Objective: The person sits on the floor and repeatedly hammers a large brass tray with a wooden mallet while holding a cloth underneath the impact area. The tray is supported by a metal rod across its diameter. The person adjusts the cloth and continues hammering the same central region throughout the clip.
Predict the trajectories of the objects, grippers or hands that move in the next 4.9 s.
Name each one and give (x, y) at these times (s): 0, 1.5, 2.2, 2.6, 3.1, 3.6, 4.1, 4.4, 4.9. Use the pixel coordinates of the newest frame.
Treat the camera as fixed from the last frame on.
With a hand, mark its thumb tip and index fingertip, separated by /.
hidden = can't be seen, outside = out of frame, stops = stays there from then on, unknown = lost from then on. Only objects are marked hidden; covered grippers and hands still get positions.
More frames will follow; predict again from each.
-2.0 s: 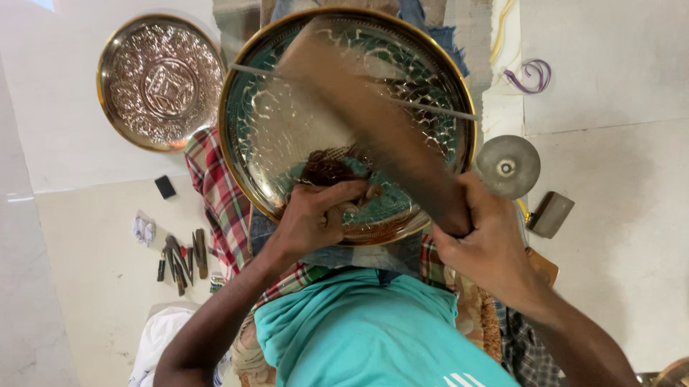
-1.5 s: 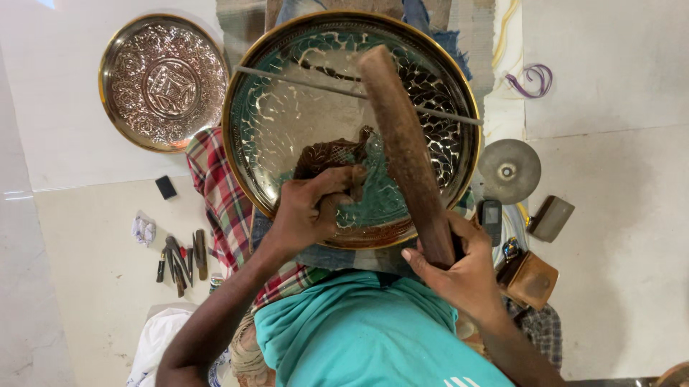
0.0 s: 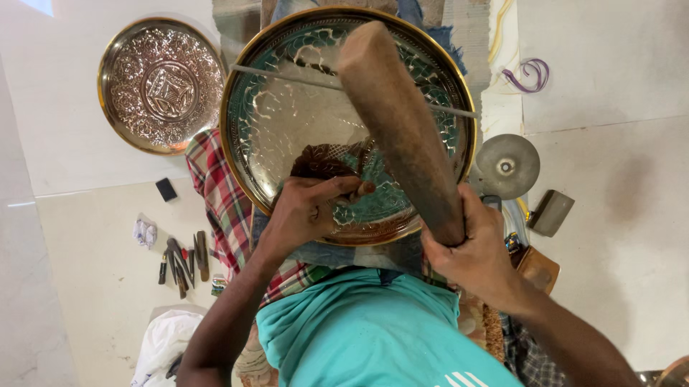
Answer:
wooden mallet stick: (405, 131) (435, 120) (424, 125) (394, 168) (431, 152) (446, 157) (406, 192) (431, 196) (456, 180)
small metal chisel punch: (363, 190) (380, 201) (380, 203) (381, 205) (386, 206) (390, 210) (384, 214) (381, 201) (394, 211)
left hand: (329, 204)/(357, 180) (350, 221)/(374, 199) (344, 224)/(373, 196) (345, 221)/(374, 197) (347, 221)/(378, 197) (353, 224)/(381, 201) (346, 220)/(378, 199) (361, 221)/(384, 198) (349, 220)/(388, 201)
right hand: (428, 224)/(439, 201) (457, 225)/(474, 206) (451, 217)/(465, 192) (447, 244)/(459, 219) (450, 236)/(465, 215) (448, 245)/(466, 218) (453, 268)/(461, 230) (420, 273)/(436, 242) (448, 262)/(461, 240)

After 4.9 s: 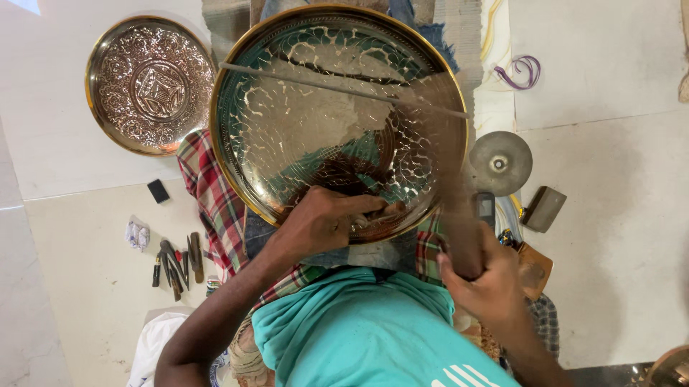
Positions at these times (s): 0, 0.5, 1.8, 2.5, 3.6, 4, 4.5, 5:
wooden mallet stick: (450, 177) (431, 175) (391, 177) (417, 177) (363, 118) (377, 97) (358, 143) (364, 175)
small metal chisel punch: (389, 210) (383, 204) (380, 204) (373, 193) (366, 193) (367, 192) (368, 193) hidden
left hand: (343, 220)/(383, 200) (343, 213)/(376, 196) (345, 222)/(379, 196) (347, 208)/(373, 184) (348, 208)/(362, 203) (346, 209)/(367, 194) stops
right hand: (443, 260)/(456, 237) (439, 254)/(457, 229) (449, 249)/(455, 217) (416, 254)/(428, 227) (432, 209)/(437, 163) (447, 198)/(450, 175) (447, 222)/(452, 185) (449, 232)/(441, 191)

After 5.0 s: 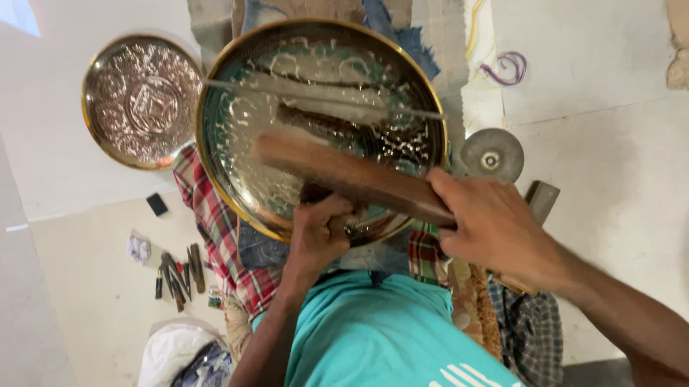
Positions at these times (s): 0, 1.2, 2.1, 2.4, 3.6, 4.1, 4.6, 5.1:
wooden mallet stick: (355, 178) (379, 145) (392, 191) (408, 200) (342, 152) (348, 173) (355, 162) (367, 153)
small metal chisel punch: hidden (368, 197) (365, 209) (339, 193) (358, 199) (354, 204) (357, 201) (363, 197)
left hand: (334, 218)/(357, 194) (337, 219)/(361, 194) (338, 225)/(361, 200) (339, 203)/(344, 189) (342, 203)/(357, 197) (341, 203)/(357, 190) (332, 212)/(360, 193) (333, 208)/(360, 191)
right hand: (441, 231)/(431, 191) (443, 227)/(451, 196) (452, 253)/(457, 218) (422, 267)/(436, 226) (437, 220)/(435, 187) (439, 230)/(432, 185) (437, 233)/(434, 193) (436, 227)/(436, 190)

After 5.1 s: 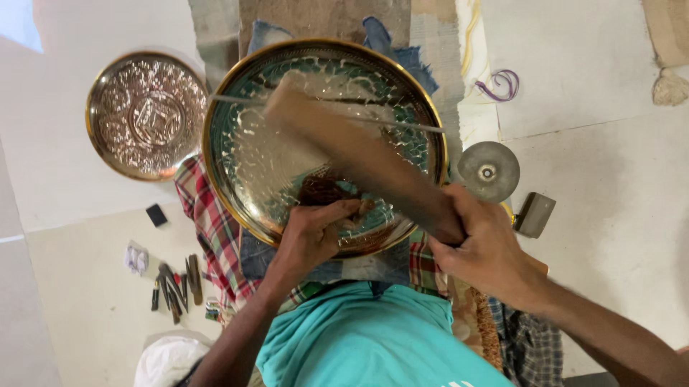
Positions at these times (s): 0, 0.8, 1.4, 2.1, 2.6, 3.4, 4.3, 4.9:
wooden mallet stick: (367, 164) (383, 175) (398, 156) (417, 171) (366, 164) (374, 137) (396, 154) (453, 133)
small metal chisel punch: (363, 209) (368, 209) (368, 209) (346, 189) (358, 199) (366, 192) (381, 193) (388, 193)
left hand: (333, 219)/(360, 202) (332, 220)/(361, 202) (334, 218)/(360, 201) (343, 218)/(352, 196) (328, 210)/(354, 193) (334, 208)/(362, 189) (338, 213)/(369, 182) (350, 212)/(379, 183)
right hand: (435, 238)/(434, 201) (444, 245)/(453, 225) (445, 237)/(456, 220) (407, 254)/(420, 236) (419, 241)/(431, 204) (438, 225)/(444, 188) (453, 237)/(458, 201) (445, 220)/(466, 202)

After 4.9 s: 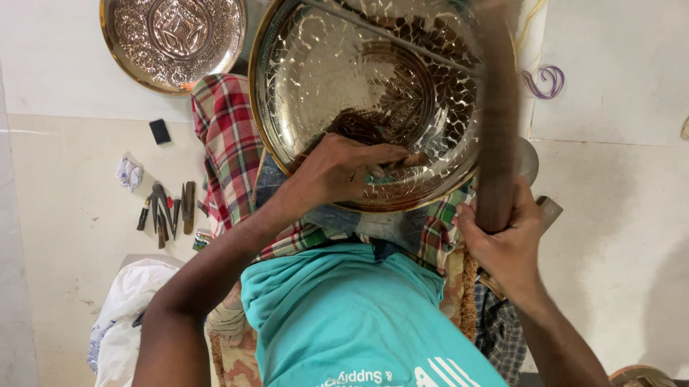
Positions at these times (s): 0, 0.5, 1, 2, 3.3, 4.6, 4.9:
wooden mallet stick: (495, 113) (485, 112) (453, 118) (420, 133) (424, 136) (500, 89) (432, 95)
right hand: (463, 199)/(486, 187) (467, 198)/(491, 192) (468, 204)/(485, 184) (449, 218)/(467, 183) (459, 217)/(478, 185) (460, 193)/(475, 164) (455, 203)/(473, 166)

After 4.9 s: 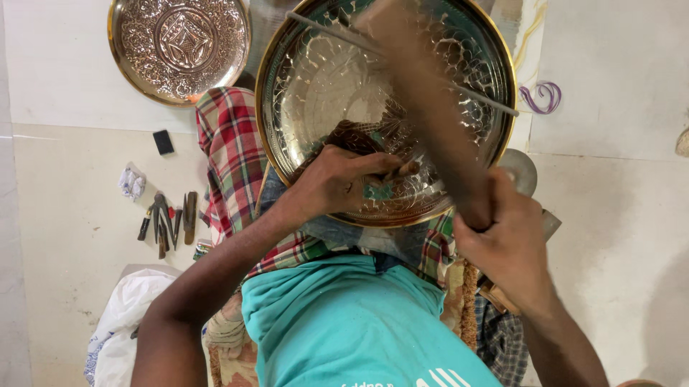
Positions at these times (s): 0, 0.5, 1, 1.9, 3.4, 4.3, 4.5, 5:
wooden mallet stick: (433, 111) (418, 138) (427, 159) (566, 176) (485, 183) (425, 106) (367, 131) (360, 122)
small metal chisel punch: (404, 170) (399, 173) (401, 175) (433, 186) (436, 192) (370, 152) (361, 164) (362, 165)
left hand: (368, 187)/(398, 156) (372, 191)/(401, 161) (363, 190)/(405, 166) (374, 183)/(431, 174) (380, 179)/(430, 175) (352, 172)/(373, 139) (343, 163)/(371, 143) (341, 165)/(370, 139)
right hand: (455, 216)/(473, 180) (456, 232)/(467, 198) (455, 240)/(471, 215) (466, 233)/(485, 225) (441, 251)/(460, 240) (433, 197)/(462, 159) (454, 217)/(467, 176) (451, 207)/(458, 165)

